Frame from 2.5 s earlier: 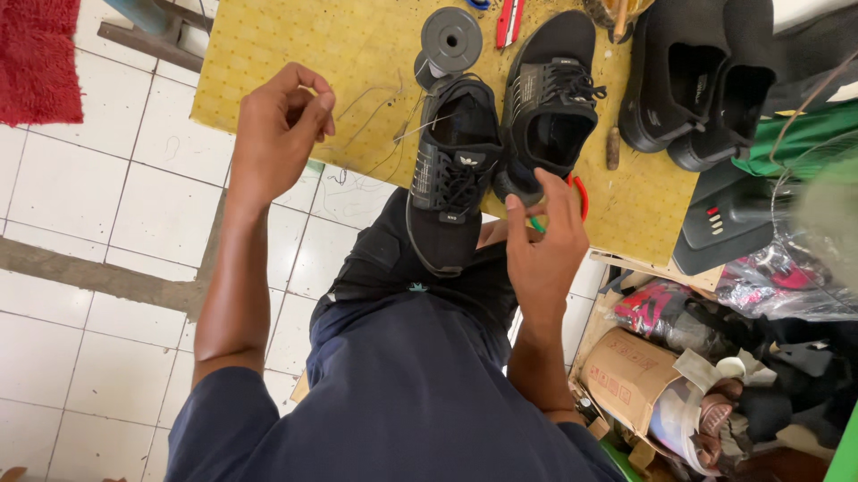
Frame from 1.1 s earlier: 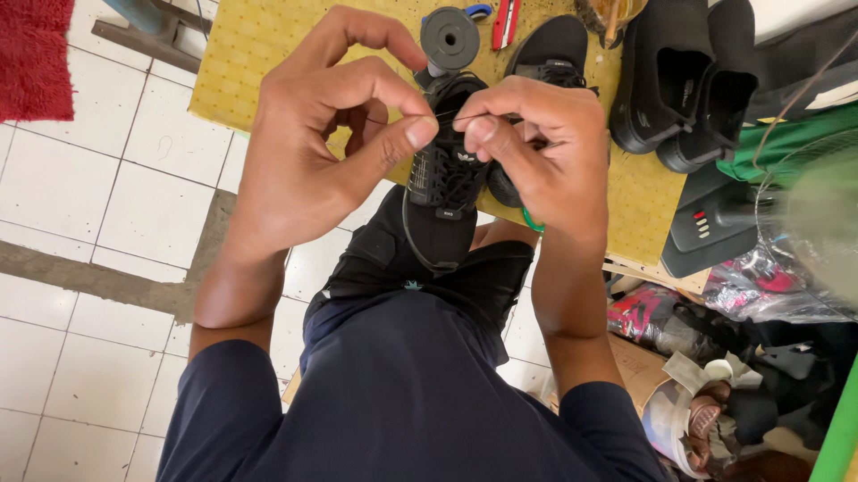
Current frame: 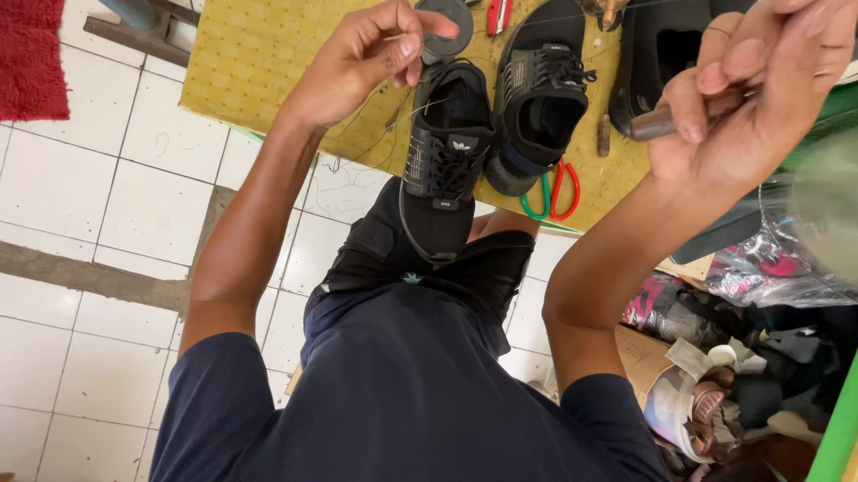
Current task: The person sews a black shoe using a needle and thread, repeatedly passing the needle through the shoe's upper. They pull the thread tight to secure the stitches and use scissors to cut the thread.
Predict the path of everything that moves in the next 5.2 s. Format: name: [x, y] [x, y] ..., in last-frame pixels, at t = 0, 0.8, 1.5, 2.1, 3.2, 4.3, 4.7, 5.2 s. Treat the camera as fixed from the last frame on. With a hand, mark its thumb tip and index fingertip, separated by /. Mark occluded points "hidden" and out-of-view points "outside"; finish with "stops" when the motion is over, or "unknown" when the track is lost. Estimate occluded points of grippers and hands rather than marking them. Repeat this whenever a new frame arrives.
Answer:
black lace-up sneaker: [445, 161] [445, 161] [445, 161] [445, 161] [445, 161] [445, 161] [445, 161] [451, 142]
red and green handled scissors: [551, 181] [551, 181] [551, 181] [551, 181] [586, 180] [371, 130] [422, 189] [446, 199]
wooden-handled stitching awl: [670, 120] [724, 118] [750, 118] hidden hidden hidden hidden hidden
length of sewing thread: [523, 23] [604, 26] [366, 90] [369, 74] outside outside [275, 79] [275, 79]
left hand: [420, 39]/[414, 57] [443, 24]/[432, 46] [393, 4]/[380, 23] outside outside/[298, 2] outside [359, 87]/[383, 79] [419, 83]/[417, 63]
right hand: [807, 21]/[786, 8] outside/[823, 73] outside [652, 16]/[638, 26] [574, 234]/[594, 190] [385, 126]/[345, 136] [439, 195]/[410, 190] [468, 211]/[433, 202]

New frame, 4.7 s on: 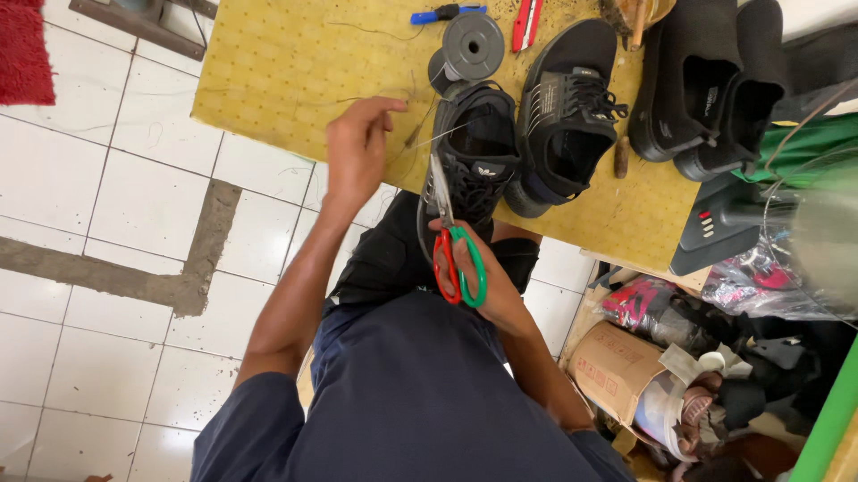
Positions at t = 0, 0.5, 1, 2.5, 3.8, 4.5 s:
black lace-up sneaker: [472, 167] [469, 172] [472, 170] [453, 224] [452, 226] [466, 228]
red and green handled scissors: [450, 238] [469, 244] [483, 243] [516, 211] [481, 280] [485, 284]
length of sewing thread: [275, 107] [275, 107] [275, 107] [275, 107] [318, 138] [321, 141]
left hand: [377, 114]/[404, 109] [436, 108]/[436, 89] [446, 92]/[448, 94] [435, 186]/[447, 172] [444, 190]/[446, 189] [454, 186]/[446, 189]
right hand: [461, 234]/[429, 223] [487, 247]/[448, 231] [505, 251]/[458, 242] [482, 219]/[506, 192] [481, 287]/[454, 268] [501, 271]/[451, 273]

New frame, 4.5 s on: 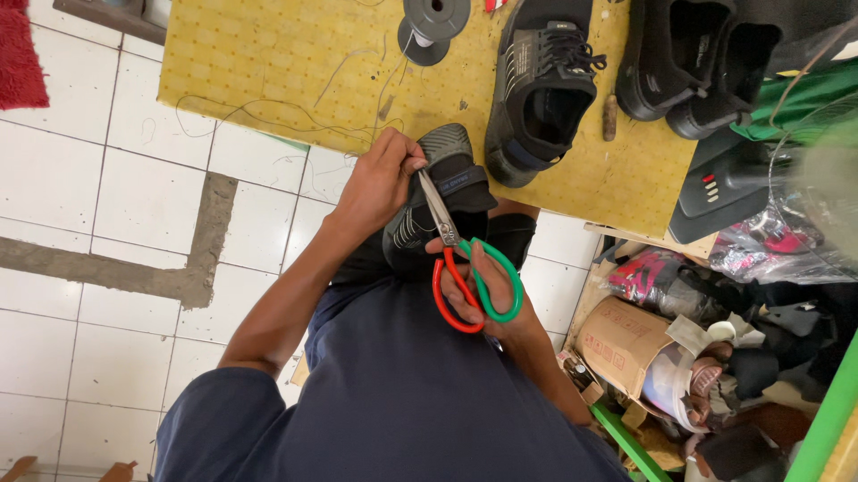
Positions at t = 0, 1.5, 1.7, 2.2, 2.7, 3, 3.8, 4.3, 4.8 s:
red and green handled scissors: [459, 254] [458, 251] [455, 248] [585, 222] [580, 176] [579, 158] stops
length of sewing thread: [275, 111] [278, 108] [279, 108] [273, 111] [310, 125] [331, 163] [384, 209] [382, 213] [389, 206]
left hand: [426, 156]/[418, 159] [427, 160]/[425, 167] [419, 154]/[418, 160] [354, 123]/[361, 125] [270, 111]/[292, 100] [280, 118]/[304, 107] [385, 174]/[390, 186] [364, 176]/[369, 201] [475, 256]/[474, 260]
right hand: [475, 240]/[428, 246] [477, 234]/[427, 247] [471, 235]/[427, 245] [566, 219]/[584, 211] [577, 182]/[593, 160] [581, 151]/[594, 129] [602, 220]/[578, 230] [662, 300]/[647, 308] [466, 284]/[467, 236]

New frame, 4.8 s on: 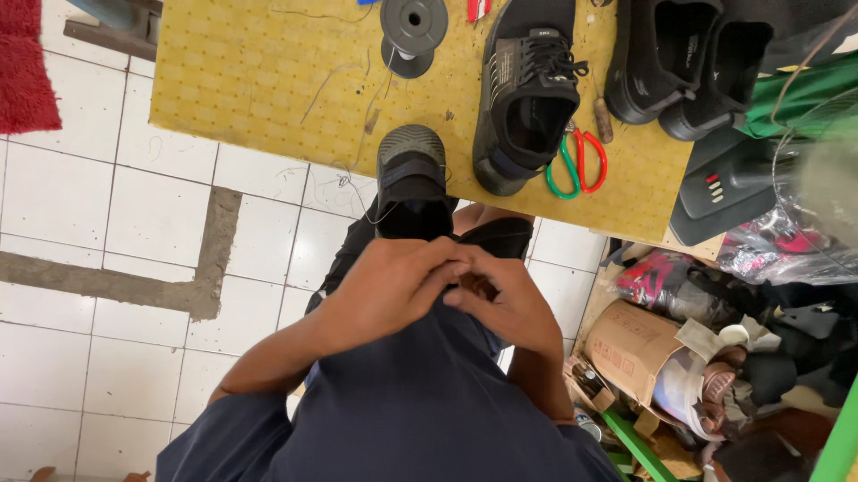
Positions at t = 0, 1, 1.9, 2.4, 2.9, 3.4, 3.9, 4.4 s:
black lace-up sneaker: [413, 194] [412, 195] [391, 199] stops
wooden-handled stitching awl: hidden hidden hidden [430, 206] [429, 194] [429, 189] [429, 184] [428, 177]
left hand: [456, 263]/[456, 267] [433, 242]/[431, 221] [402, 192]/[385, 186] [390, 203]/[381, 187] [387, 203]/[381, 190] [388, 204]/[382, 189] [389, 201]/[384, 186] [392, 200]/[390, 184]
right hand: [452, 292]/[453, 243] outside [413, 331]/[416, 331] [414, 198]/[401, 185] [408, 185]/[400, 178] [409, 181]/[399, 180] [414, 178]/[401, 181] [415, 173]/[412, 185]

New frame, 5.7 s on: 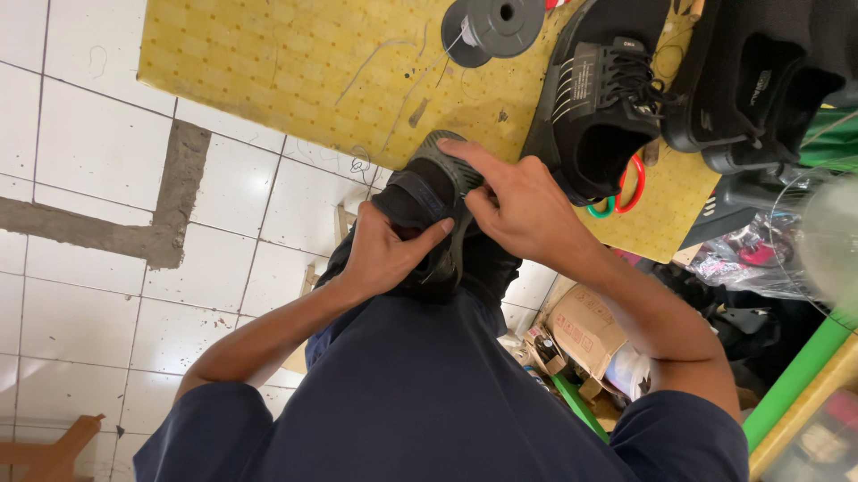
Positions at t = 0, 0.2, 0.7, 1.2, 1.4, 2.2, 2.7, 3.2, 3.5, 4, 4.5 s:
black lace-up sneaker: [429, 212] [430, 208] [436, 213] [446, 231] [449, 230] [452, 227] [455, 226] [448, 216] [440, 220] [446, 222] [455, 225]
wooden-handled stitching awl: [488, 195] [489, 197] [491, 200] hidden hidden hidden hidden [568, 210] [519, 239] [550, 261] [540, 207]
length of sewing thread: hidden hidden hidden hidden hidden hidden hidden [520, 196] [495, 206] [499, 217] [502, 197]
left hand: [442, 219]/[434, 217] [446, 218]/[434, 224] [426, 215]/[416, 232] [405, 227]/[410, 236] [410, 227]/[423, 232] [437, 209]/[437, 228] [446, 209]/[440, 233] [433, 197]/[424, 220] [423, 204]/[423, 215] [423, 211]/[413, 231] [448, 216]/[428, 235]
right hand: [484, 189]/[437, 146] [474, 189]/[435, 148] [488, 203]/[493, 195] [503, 206]/[497, 210] [504, 202]/[495, 203] [506, 212]/[491, 205] [515, 205]/[494, 202] [573, 214]/[555, 212] [530, 228]/[521, 240] [526, 243]/[522, 216] [514, 205]/[511, 203]

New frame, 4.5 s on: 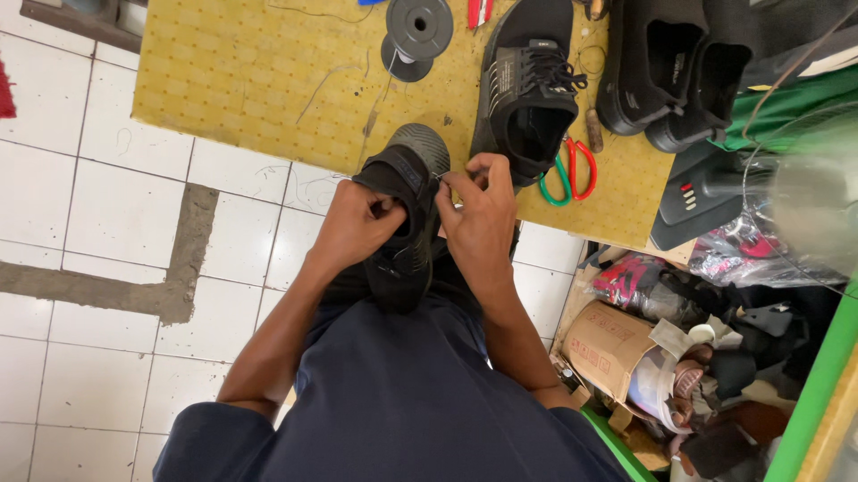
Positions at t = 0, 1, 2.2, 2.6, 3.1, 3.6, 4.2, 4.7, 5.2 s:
black lace-up sneaker: [405, 212] [396, 209] [395, 212] [394, 212] [394, 213] [399, 204] [410, 197] [412, 195] [397, 209]
wooden-handled stitching awl: [472, 181] [508, 229] [480, 221] [527, 232] [457, 221] [467, 221] [466, 222] hidden hidden
length of sewing thread: [440, 178] [456, 203] [442, 211] [456, 195] [428, 192] [435, 191] [437, 199] [434, 205] [429, 182]
left hand: [398, 205]/[382, 224] [380, 197]/[388, 200] [381, 199]/[390, 192] [380, 201]/[389, 195] [382, 199]/[384, 202] [389, 218]/[391, 202] [421, 216]/[427, 206] [418, 221]/[421, 225] [350, 201]/[358, 203]
right hand: [449, 182]/[446, 180] [498, 225]/[500, 213] [472, 222]/[476, 200] [511, 189]/[510, 193] [426, 200]/[432, 200] [441, 207]/[434, 219] [436, 208]/[430, 221] [430, 222]/[425, 214] [539, 253]/[524, 260]

